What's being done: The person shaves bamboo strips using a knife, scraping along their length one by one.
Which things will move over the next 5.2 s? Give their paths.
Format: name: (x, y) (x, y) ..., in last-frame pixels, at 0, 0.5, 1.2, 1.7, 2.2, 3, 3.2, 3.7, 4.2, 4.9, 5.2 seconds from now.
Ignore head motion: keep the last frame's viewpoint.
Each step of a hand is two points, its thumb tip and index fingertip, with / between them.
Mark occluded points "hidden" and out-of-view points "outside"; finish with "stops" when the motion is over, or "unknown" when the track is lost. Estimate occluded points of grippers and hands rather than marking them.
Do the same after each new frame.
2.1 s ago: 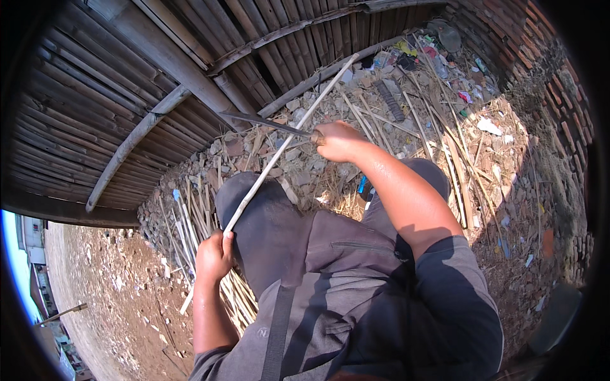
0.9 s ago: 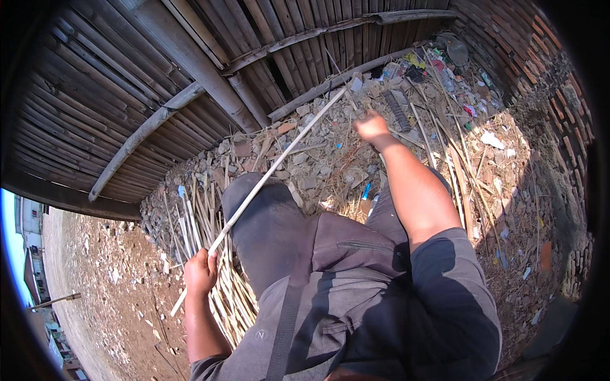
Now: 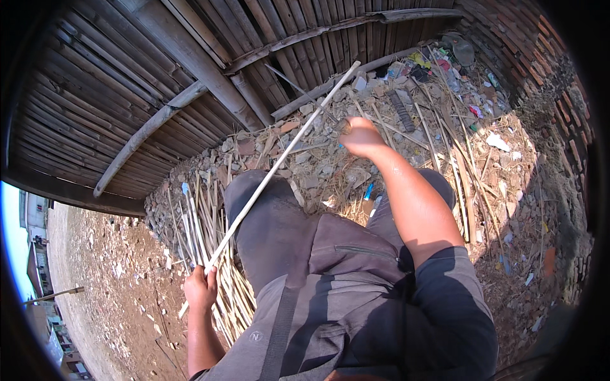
long knife with wooden handle: (311, 98) (323, 94) (268, 171) (265, 175) (261, 180) (310, 94) (258, 172) (275, 150) (311, 103) (260, 166) (247, 177)
thin pale bamboo strip: (267, 179) (272, 171) (276, 173) (288, 159) (289, 151) (282, 138) (282, 156) (275, 160) (276, 158) (274, 161) (274, 164)
left hand: (215, 266)/(206, 276) (222, 239)/(217, 249) (223, 229)/(219, 240) (222, 223)/(219, 233) (226, 222)/(222, 232) (224, 225)/(222, 233) (232, 219)/(229, 230) (230, 225)/(225, 234) stops
right hand: (342, 137)/(342, 125) (349, 140)/(349, 123) (324, 169)/(320, 162) (319, 173)/(315, 166) (320, 171)/(314, 165) (342, 137)/(340, 125) (316, 169)/(310, 160) (326, 170)/(321, 166) (342, 140)/(339, 125) (317, 172)/(309, 168) (311, 175)/(304, 170)

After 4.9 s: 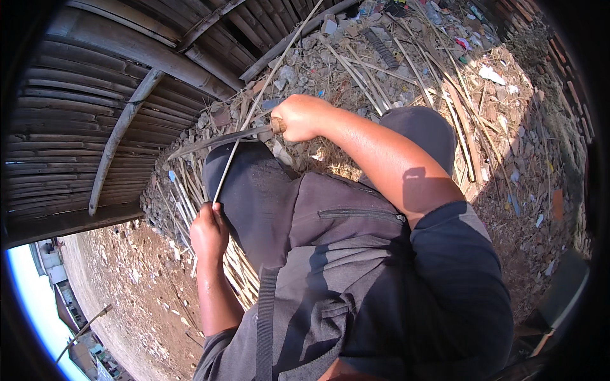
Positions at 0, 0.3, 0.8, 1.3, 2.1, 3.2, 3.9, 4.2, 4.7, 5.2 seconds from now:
long knife with wooden handle: (229, 138) (218, 153) (272, 68) (264, 59) (256, 61) outside hidden hidden hidden hidden
thin pale bamboo strip: (244, 128) (244, 131) (253, 128) (250, 124) (234, 125) (188, 252) hidden hidden hidden hidden
left hand: (215, 204)/(212, 213) (217, 205)/(213, 215) (217, 200)/(212, 209) (214, 204)/(210, 213) (199, 232)/(200, 241) (234, 323)/(237, 326) (229, 270)/(231, 275) (211, 250)/(211, 252) (242, 228)/(241, 227) (223, 264)/(221, 262)
right hand: (292, 129)/(283, 126) (286, 134)/(278, 130) (313, 96)/(305, 85) (307, 94)/(303, 82) (304, 97)/(301, 87) (366, 28)/(370, 27) (444, 154)/(447, 152) (431, 180)/(433, 178) (422, 187)/(420, 182) (425, 174)/(425, 180)

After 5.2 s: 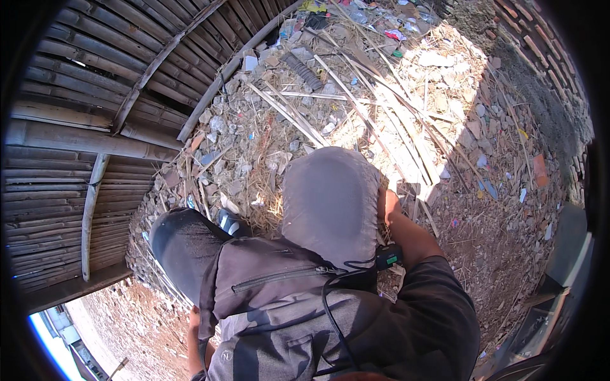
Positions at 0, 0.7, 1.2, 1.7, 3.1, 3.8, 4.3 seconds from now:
long knife with wooden handle: hidden (374, 148) (359, 119) (234, 124) (185, 135) (192, 135) (193, 105)
flat pale bamboo strip: hidden (331, 116) (257, 141) (196, 208) (176, 214) (188, 206) (184, 201)
left hand: (206, 306)/(204, 305) (188, 295)/(189, 293) (185, 172)/(165, 144) (171, 262)/(171, 269) (173, 273)/(175, 285) (177, 270)/(176, 281) (176, 267)/(176, 279)
right hand: (376, 191)/(379, 196) (397, 177)/(403, 169) (414, 133)/(409, 117) (299, 114)/(284, 98) (233, 142)/(229, 129) (237, 148)/(233, 125) (235, 130)/(235, 117)

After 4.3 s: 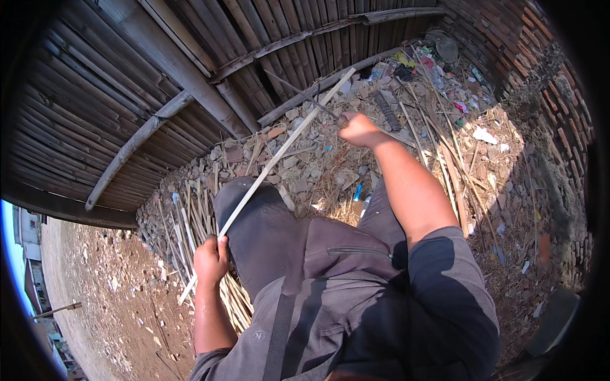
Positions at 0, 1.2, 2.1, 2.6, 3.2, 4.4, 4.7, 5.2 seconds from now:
long knife with wooden handle: (308, 98) (276, 121) (294, 114) (270, 132) (256, 178) (276, 127) (293, 122) (318, 90)
flat pale bamboo strip: (262, 176) (257, 181) (248, 197) (251, 187) (262, 186) (249, 187) (246, 194) (239, 196)
left hand: (225, 237)/(216, 249) (211, 263)/(207, 266) (214, 253)/(210, 255) (221, 251)/(217, 266) (221, 248)/(217, 263) (214, 248)/(209, 262) (209, 261)/(205, 274) (204, 265)/(202, 280)
right hand: (339, 134)/(338, 124) (323, 143)/(319, 129) (333, 140)/(332, 125) (320, 149)/(316, 137) (316, 167)/(308, 161) (324, 149)/(318, 134) (335, 138)/(328, 123) (342, 124)/(346, 114)

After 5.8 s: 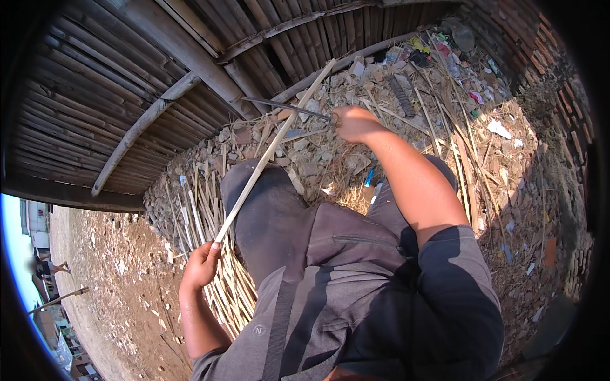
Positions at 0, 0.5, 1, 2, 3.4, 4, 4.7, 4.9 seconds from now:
long knife with wooden handle: (294, 109) (319, 81) (325, 75) (298, 108) (268, 152) (269, 141) (312, 96) (266, 161)
flat pale bamboo strip: (252, 180) (249, 181) (247, 180) (273, 173) (266, 165) (261, 163) (260, 173) (258, 178)
left hand: (217, 243)/(218, 258) (213, 246)/(215, 261) (215, 246)/(219, 260) (234, 231)/(224, 239) (233, 230)/(225, 240) (232, 232)/(227, 247) (232, 231)/(220, 240) (232, 233)/(220, 242)
right hand: (344, 133)/(335, 122) (353, 113)/(351, 103) (353, 112)/(354, 101) (335, 140)/(333, 126) (329, 154)/(316, 139) (328, 144)/(324, 132) (347, 123)/(347, 109) (325, 156)/(317, 150)

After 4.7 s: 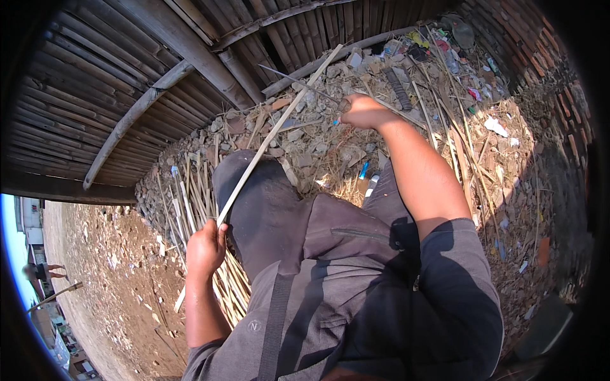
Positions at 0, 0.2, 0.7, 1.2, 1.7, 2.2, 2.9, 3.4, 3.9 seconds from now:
long knife with wooden handle: (307, 87) (259, 152) (254, 155) (251, 152) (254, 148) (250, 157) (306, 80) (307, 85) (331, 72)
right hand: (342, 114)/(342, 100) (319, 148)/(311, 141) (316, 145)/(311, 135) (308, 150)/(304, 141) (316, 142)/(310, 133) (309, 152)/(303, 146) (338, 116)/(336, 104) (339, 118)/(335, 109) (348, 109)/(351, 97)

